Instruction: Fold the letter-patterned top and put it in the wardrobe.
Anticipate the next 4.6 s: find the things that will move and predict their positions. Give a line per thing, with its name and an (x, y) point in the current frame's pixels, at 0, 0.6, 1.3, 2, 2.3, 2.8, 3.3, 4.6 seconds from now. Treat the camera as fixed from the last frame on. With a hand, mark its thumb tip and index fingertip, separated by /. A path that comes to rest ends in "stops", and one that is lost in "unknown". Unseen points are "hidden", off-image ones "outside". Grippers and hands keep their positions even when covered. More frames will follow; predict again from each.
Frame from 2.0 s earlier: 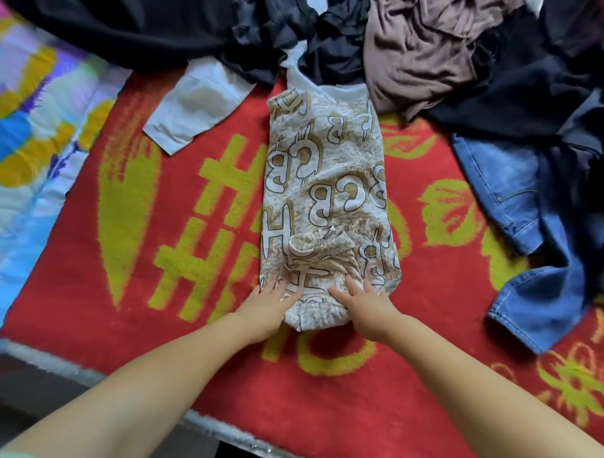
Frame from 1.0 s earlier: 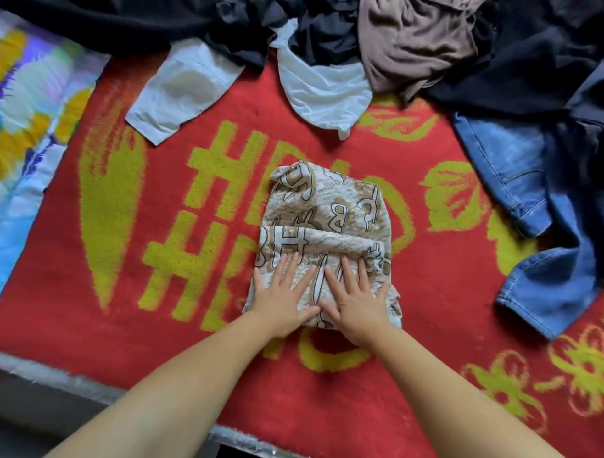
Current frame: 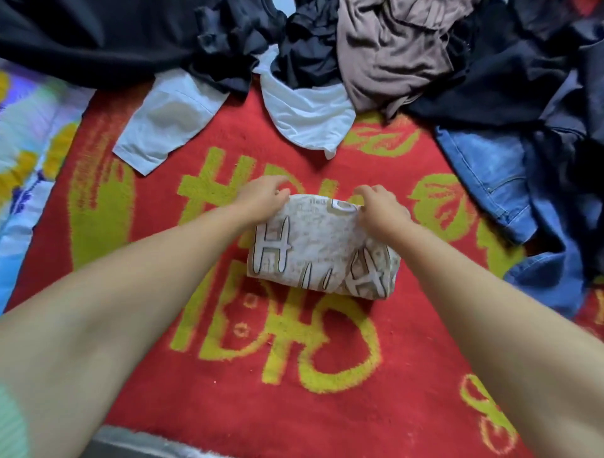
beige letter-patterned top: (323, 246) (327, 242) (326, 238) outside outside outside outside outside
left hand: (289, 191)/(290, 181) (312, 274)/(306, 233) (274, 263)/(309, 230) outside outside unknown
right hand: (360, 210)/(354, 191) (326, 257)/(337, 227) (357, 263)/(331, 232) outside outside unknown

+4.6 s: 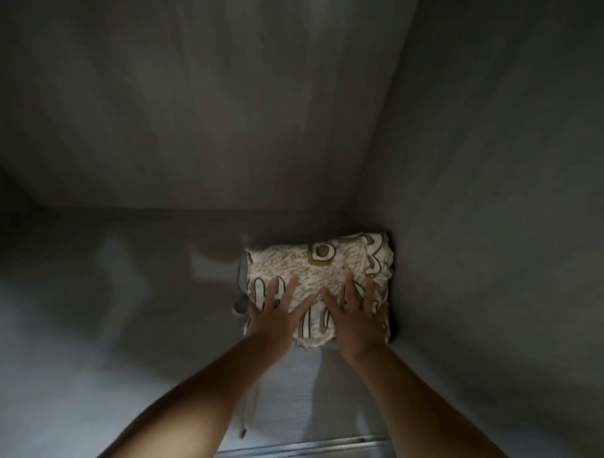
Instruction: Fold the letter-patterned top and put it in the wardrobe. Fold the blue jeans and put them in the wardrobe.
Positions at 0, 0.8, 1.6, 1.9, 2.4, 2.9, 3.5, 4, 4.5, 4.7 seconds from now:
beige letter-patterned top: (319, 288) (331, 286) (331, 286) (331, 286) hidden hidden hidden hidden hidden hidden
left hand: (281, 329)/(312, 288) outside/(432, 375) unknown

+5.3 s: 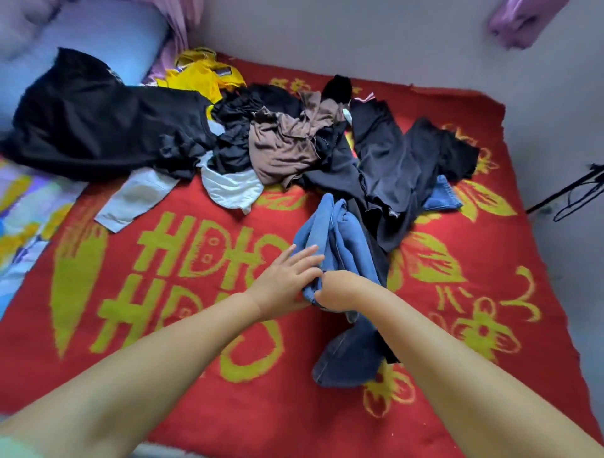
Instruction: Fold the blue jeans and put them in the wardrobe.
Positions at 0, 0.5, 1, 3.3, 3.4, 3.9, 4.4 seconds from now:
blue jeans: (342, 264) (279, 334) (171, 328) (198, 263) (213, 256) (233, 255) (288, 310)
left hand: (309, 298)/(319, 270) (224, 232)/(212, 245) (30, 175)/(32, 184) (191, 355)/(207, 319) (206, 351)/(220, 321) (267, 361)/(267, 323) (422, 409)/(405, 365)
right hand: (317, 288)/(323, 298) (246, 324)/(256, 273) (234, 305)/(219, 306) (340, 333)/(354, 314) (333, 342)/(343, 326) (320, 286)/(342, 298) (413, 283)/(411, 278)

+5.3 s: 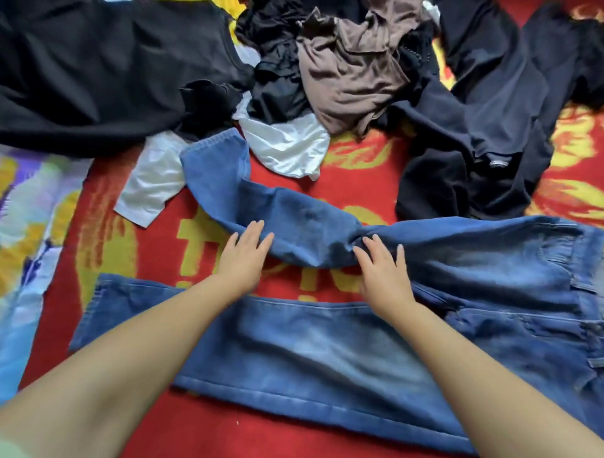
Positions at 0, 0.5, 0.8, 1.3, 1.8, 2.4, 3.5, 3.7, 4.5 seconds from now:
blue jeans: (377, 302) (340, 304) (326, 287) (314, 286) (304, 283) (292, 285) (303, 299) (317, 298) (368, 305)
left hand: (254, 258)/(268, 226) (235, 249)/(216, 246) (149, 213)/(153, 209) (149, 241)/(104, 231) (97, 208)/(92, 214) (93, 242)/(86, 235) (259, 370)/(264, 330) (271, 368)/(269, 326) (349, 407)/(401, 365)
right hand: (368, 270)/(358, 239) (375, 242)/(365, 236) (378, 213)/(370, 217) (329, 278)/(323, 270) (318, 260)/(316, 263) (315, 295)/(315, 284) (351, 372)/(354, 336) (414, 395)/(413, 354) (577, 455)/(558, 394)

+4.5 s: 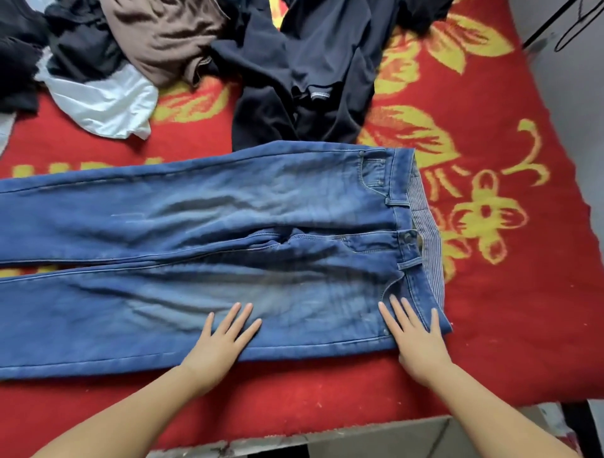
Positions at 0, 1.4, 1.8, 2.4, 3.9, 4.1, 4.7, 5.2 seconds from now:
blue jeans: (217, 260) (237, 215) (251, 221) (273, 309) (186, 283) (141, 309) (147, 334) (150, 347)
left hand: (210, 357)/(255, 308) (282, 264)/(278, 221) (224, 265)/(250, 236) (267, 361)/(283, 326) (8, 246)/(15, 247) outside outside (73, 365)/(80, 313)
right hand: (405, 345)/(387, 299) (401, 198)/(418, 209) (439, 195)/(451, 200) (419, 292)/(419, 257) (193, 257)/(207, 240) (169, 268)/(171, 268) (78, 384)/(67, 349) (63, 312)/(55, 329)

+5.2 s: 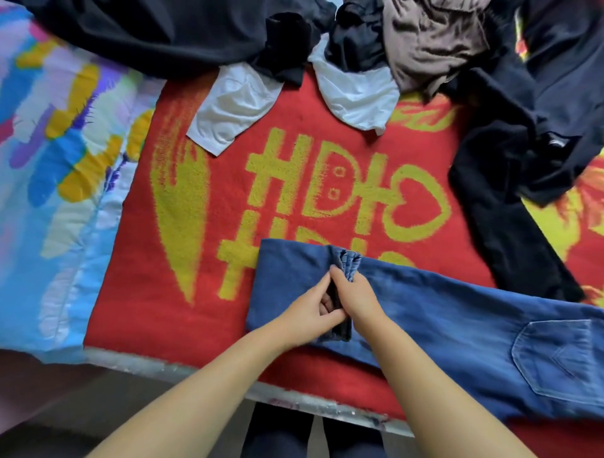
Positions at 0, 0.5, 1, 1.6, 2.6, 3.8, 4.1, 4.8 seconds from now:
blue jeans: (425, 326) (442, 331) (485, 347) (524, 355) outside (581, 377) (580, 383) (409, 282)
left hand: (346, 314)/(343, 273) (295, 290)/(271, 253) (341, 308)/(342, 266) (425, 319)/(415, 283) (598, 351)/(572, 332) (557, 323)/(531, 293) (564, 335)/(535, 324) (345, 276)/(329, 245)
right hand: (329, 267)/(328, 279) (329, 326)/(331, 294) (350, 307)/(352, 287) (488, 331)/(508, 303) (571, 353)/(568, 316) outside outside (461, 281)/(459, 248)

